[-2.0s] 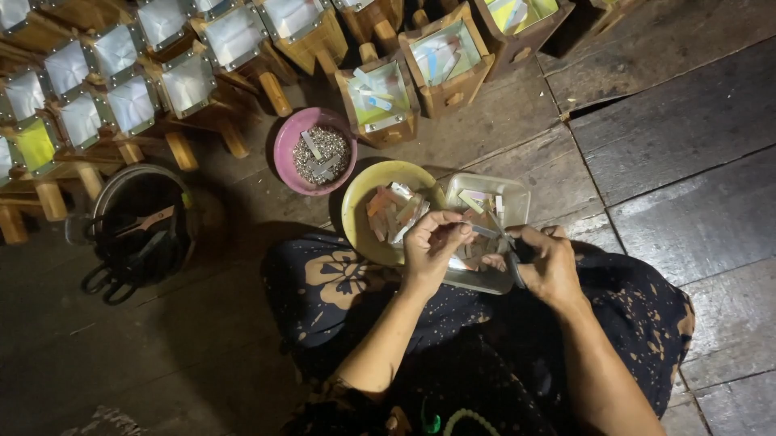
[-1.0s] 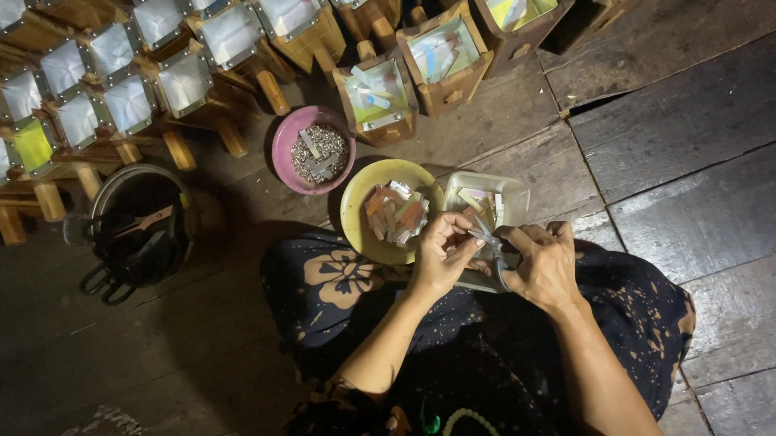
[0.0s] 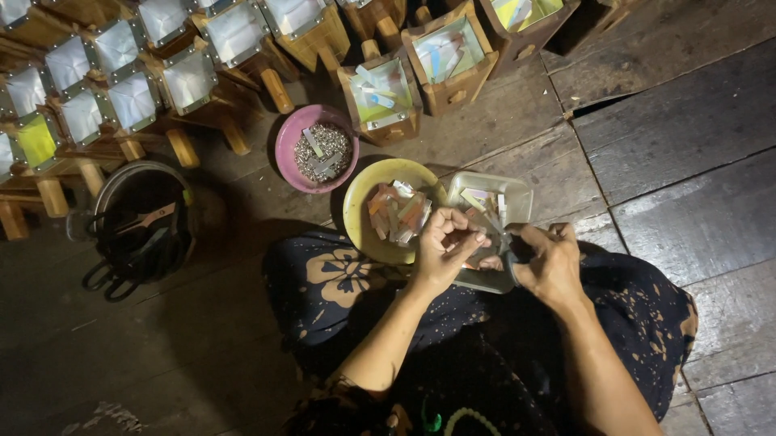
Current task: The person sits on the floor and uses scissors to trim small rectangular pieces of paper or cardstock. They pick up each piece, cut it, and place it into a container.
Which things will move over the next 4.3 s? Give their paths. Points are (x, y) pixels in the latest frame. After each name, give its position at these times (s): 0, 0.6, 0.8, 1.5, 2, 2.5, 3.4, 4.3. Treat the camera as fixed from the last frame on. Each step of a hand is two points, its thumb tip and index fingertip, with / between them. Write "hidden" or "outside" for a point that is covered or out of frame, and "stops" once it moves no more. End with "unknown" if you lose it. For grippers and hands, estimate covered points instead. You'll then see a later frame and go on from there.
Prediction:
black-handled metal scissors: (504, 242) (499, 250) (499, 250) (500, 249) (531, 236) (546, 240) (540, 258) (555, 268)
left hand: (484, 236)/(465, 223) (479, 243)/(465, 227) (479, 244)/(467, 229) (480, 242)/(466, 228) (458, 229)/(459, 221) (501, 248)/(500, 233) (519, 238)/(519, 229) (510, 244)/(523, 229)
right hand: (508, 265)/(512, 242) (499, 273)/(506, 247) (502, 272)/(505, 246) (510, 272)/(505, 244) (506, 246)/(521, 225) (523, 247)/(541, 221) (520, 279)/(551, 242) (537, 280)/(558, 254)

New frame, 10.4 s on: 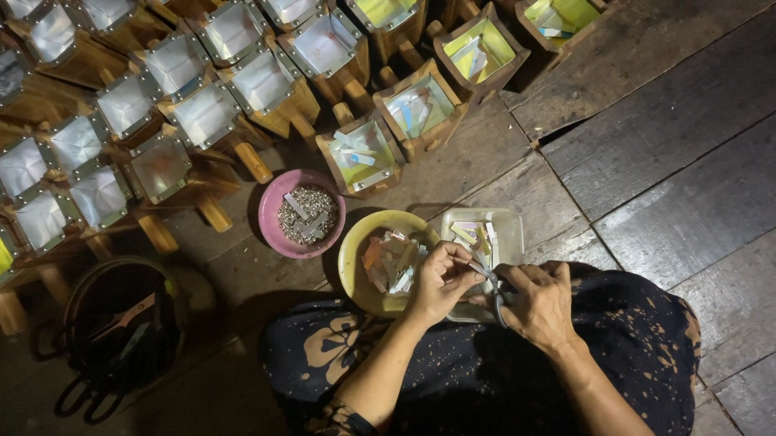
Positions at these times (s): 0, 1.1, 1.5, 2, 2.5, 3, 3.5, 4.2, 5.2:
black-handled metal scissors: (493, 281) (494, 284) (494, 283) (506, 270) (531, 252) (525, 255) (526, 257) (505, 266) (498, 269)
small cardstock strip: hidden hidden hidden hidden hidden hidden (488, 240) (479, 249) (483, 257)
left hand: (481, 272)/(466, 255) (477, 279)/(470, 257) (475, 278)/(469, 257) (473, 271)/(464, 249) (486, 275)/(484, 273) (475, 274)/(475, 276) (481, 249)/(495, 238) (487, 252)/(484, 247) (495, 266)/(491, 259)
right hand: (498, 304)/(500, 279) (499, 307)/(500, 277) (496, 304)/(496, 275) (517, 291)/(516, 270) (515, 272)/(528, 237) (516, 276)/(526, 246) (516, 279)/(528, 250) (507, 291)/(510, 258) (510, 293)/(506, 264)

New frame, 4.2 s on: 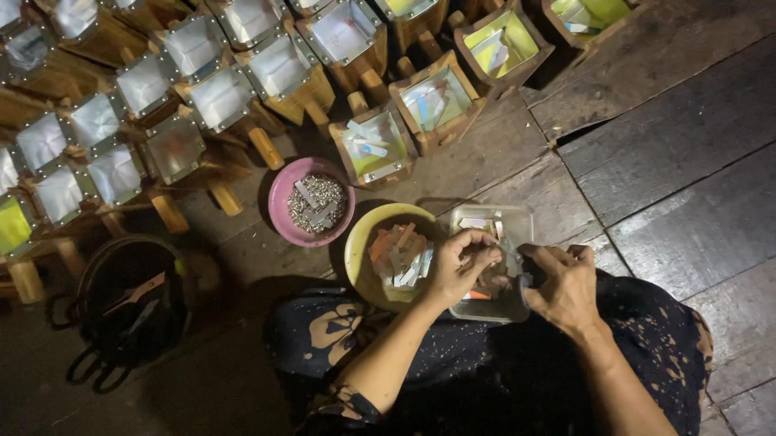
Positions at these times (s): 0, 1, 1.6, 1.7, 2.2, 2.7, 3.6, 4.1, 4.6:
left hand: (500, 250)/(497, 245) (508, 264)/(503, 257) (505, 262)/(502, 254) (504, 261)/(501, 254) (508, 262)/(504, 257) (497, 255)/(496, 244) (495, 265)/(490, 246) (495, 265)/(486, 243) (483, 254)/(475, 244)
right hand: (518, 290)/(522, 258) (520, 293)/(518, 264) (517, 296)/(517, 264) (518, 296)/(516, 262) (518, 291)/(518, 264) (516, 285)/(523, 258) (516, 297)/(516, 267) (512, 303)/(513, 267) (499, 291)/(507, 259)

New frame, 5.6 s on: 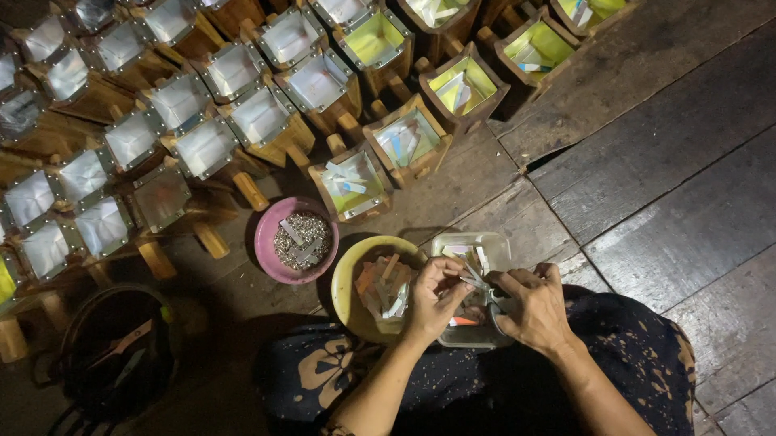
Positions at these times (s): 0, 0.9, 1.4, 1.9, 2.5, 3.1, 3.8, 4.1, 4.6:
black-handled metal scissors: (487, 291) (487, 292) (493, 283) (490, 293) (491, 294) (492, 294) (506, 276) (504, 278) (483, 260)
small cardstock strip: (467, 279) (467, 277) (458, 279) (459, 284) (460, 285) (458, 284) (438, 278) hidden hidden
left hand: (469, 284)/(458, 268) (480, 292)/(463, 277) (475, 284)/(456, 271) (474, 287)/(459, 270) (475, 289)/(460, 271) (474, 286)/(456, 270) (461, 280)/(449, 267) (419, 264)/(423, 261) (438, 277)/(438, 269)
right hand: (494, 316)/(491, 283) (493, 314)/(492, 286) (493, 312)/(502, 285) (497, 317)/(496, 291) (494, 316)/(492, 288) (498, 314)/(493, 288) (499, 293)/(504, 265) (495, 289)/(501, 262) (477, 277)/(477, 246)

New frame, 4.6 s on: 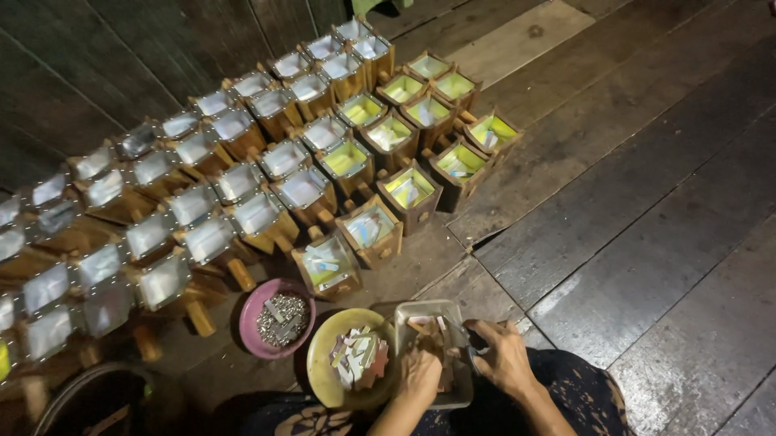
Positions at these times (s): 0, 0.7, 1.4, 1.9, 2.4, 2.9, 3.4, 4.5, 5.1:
left hand: (430, 359)/(430, 351) (422, 362)/(427, 365) (433, 353)/(441, 327) (433, 356)/(448, 336) (435, 347)/(439, 339) (429, 345)/(427, 334) (431, 346)/(429, 336) stops
right hand: (462, 358)/(463, 327) (459, 353)/(472, 316) (457, 344)/(466, 317) (458, 349)/(465, 321) (442, 371)/(449, 345) (456, 360)/(460, 337) (452, 358)/(460, 340) (451, 360)/(458, 341) (447, 372)/(455, 344)

